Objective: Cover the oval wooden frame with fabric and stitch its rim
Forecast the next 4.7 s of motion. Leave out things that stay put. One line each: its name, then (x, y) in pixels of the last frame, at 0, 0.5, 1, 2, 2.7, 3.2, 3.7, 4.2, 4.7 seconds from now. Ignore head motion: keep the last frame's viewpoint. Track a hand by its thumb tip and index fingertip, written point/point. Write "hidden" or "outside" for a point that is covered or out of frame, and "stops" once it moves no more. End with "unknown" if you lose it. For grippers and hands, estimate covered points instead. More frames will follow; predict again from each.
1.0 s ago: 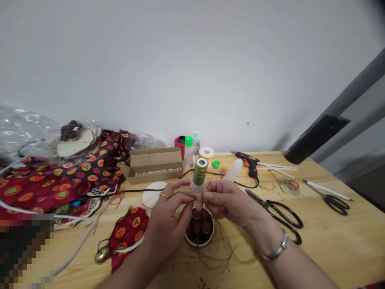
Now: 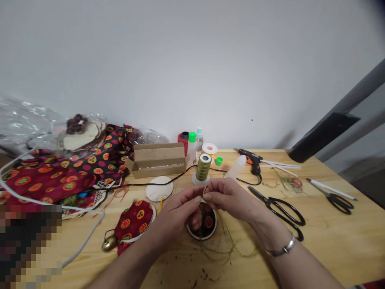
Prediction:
olive green thread strands: (203, 197) (203, 199) (203, 199) (202, 198) (201, 198) (201, 197) (202, 198) (199, 193) (189, 194)
left hand: (203, 199)/(210, 189) (205, 202)/(204, 211) (204, 201)/(208, 205) (204, 200)/(206, 204) (204, 197)/(205, 200) (200, 195)/(201, 200) (201, 196)/(203, 199) (195, 188)/(194, 196) (190, 187)/(188, 189)
right hand: (205, 197)/(208, 202) (204, 197)/(208, 202) (203, 197)/(207, 200) (199, 195)/(204, 198) (197, 197)/(199, 200) (198, 199)/(206, 204) (198, 197)/(205, 203) (204, 190)/(206, 196) (188, 242)/(195, 247)

